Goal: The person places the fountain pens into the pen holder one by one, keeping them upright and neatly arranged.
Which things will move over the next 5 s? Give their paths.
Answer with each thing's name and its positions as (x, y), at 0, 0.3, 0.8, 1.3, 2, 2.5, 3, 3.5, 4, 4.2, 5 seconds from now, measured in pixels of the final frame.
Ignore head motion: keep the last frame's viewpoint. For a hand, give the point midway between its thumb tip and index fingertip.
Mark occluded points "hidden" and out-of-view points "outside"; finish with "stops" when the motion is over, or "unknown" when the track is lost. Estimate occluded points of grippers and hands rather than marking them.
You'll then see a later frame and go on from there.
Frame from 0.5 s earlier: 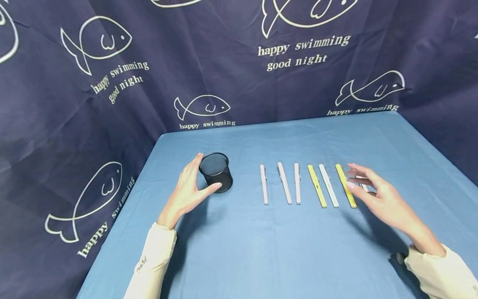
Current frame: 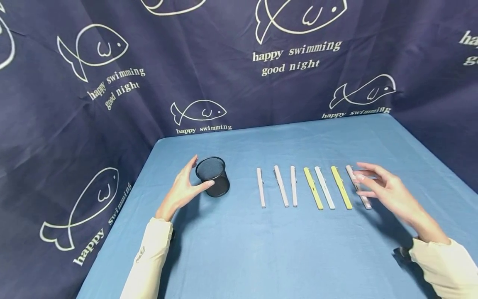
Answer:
right hand: (362, 170) (369, 170) (374, 170) (371, 168) (364, 169) (361, 173) (360, 174) (362, 175) (364, 175) (364, 175) (360, 164)

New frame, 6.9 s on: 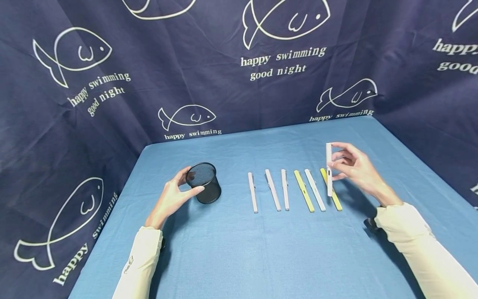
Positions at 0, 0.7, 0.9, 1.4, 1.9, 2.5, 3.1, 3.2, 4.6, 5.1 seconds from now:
pale pink fountain pen: (329, 169) (320, 167) (319, 167) (317, 166) (314, 167) (309, 166) (304, 167) (304, 167) (293, 170) (288, 170)
right hand: (335, 155) (325, 152) (324, 152) (322, 151) (319, 152) (313, 151) (310, 153) (309, 153) (298, 155) (293, 156)

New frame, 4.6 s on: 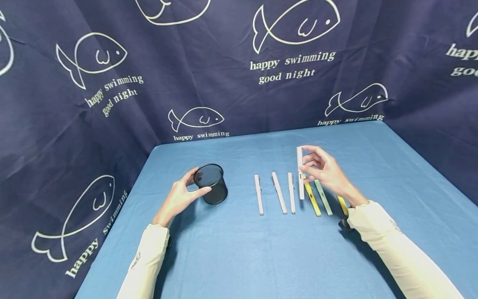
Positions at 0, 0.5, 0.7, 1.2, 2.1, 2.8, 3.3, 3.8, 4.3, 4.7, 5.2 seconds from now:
pale pink fountain pen: (300, 173) (295, 173) (293, 174) (289, 175) (280, 175) (275, 175) (269, 175) (265, 176) (262, 175) (260, 174) (257, 173)
right hand: (305, 158) (300, 159) (298, 160) (294, 160) (285, 160) (280, 160) (274, 161) (270, 161) (267, 160) (265, 160) (261, 158)

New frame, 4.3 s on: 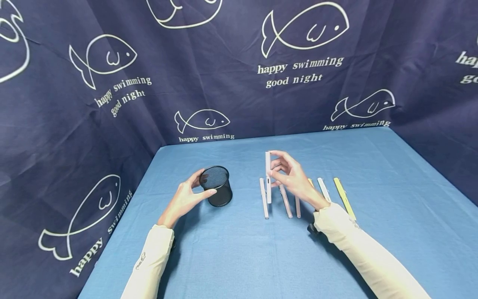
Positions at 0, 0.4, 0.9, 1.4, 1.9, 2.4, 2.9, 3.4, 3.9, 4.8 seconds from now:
pale pink fountain pen: (268, 178) (267, 177) (263, 176) (259, 175) (254, 177) (250, 178) (246, 177) (243, 177) (241, 175) (236, 173)
right hand: (273, 163) (271, 163) (268, 161) (263, 161) (258, 162) (254, 162) (250, 162) (247, 163) (244, 161) (240, 158)

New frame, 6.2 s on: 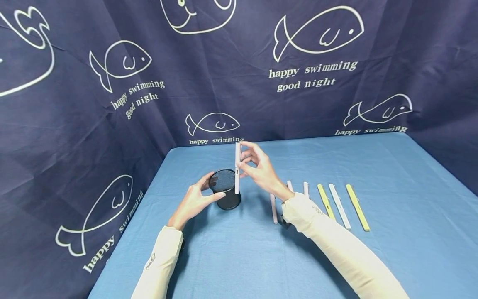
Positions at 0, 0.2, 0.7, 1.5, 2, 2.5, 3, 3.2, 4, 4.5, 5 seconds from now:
pale pink fountain pen: (238, 168) (237, 167) (234, 164) (232, 163) (232, 165) (232, 168) (232, 170) (233, 171) (226, 185) stops
right hand: (243, 153) (242, 152) (239, 150) (237, 148) (237, 150) (236, 153) (237, 156) (237, 157) (241, 158) (247, 157) (253, 158)

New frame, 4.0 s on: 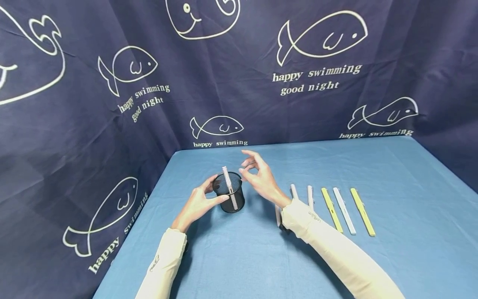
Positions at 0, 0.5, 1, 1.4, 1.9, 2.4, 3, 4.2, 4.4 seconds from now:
right hand: (245, 161) (250, 159) (256, 160) (263, 160) (270, 159) (276, 160) (284, 162) (301, 165) (304, 165)

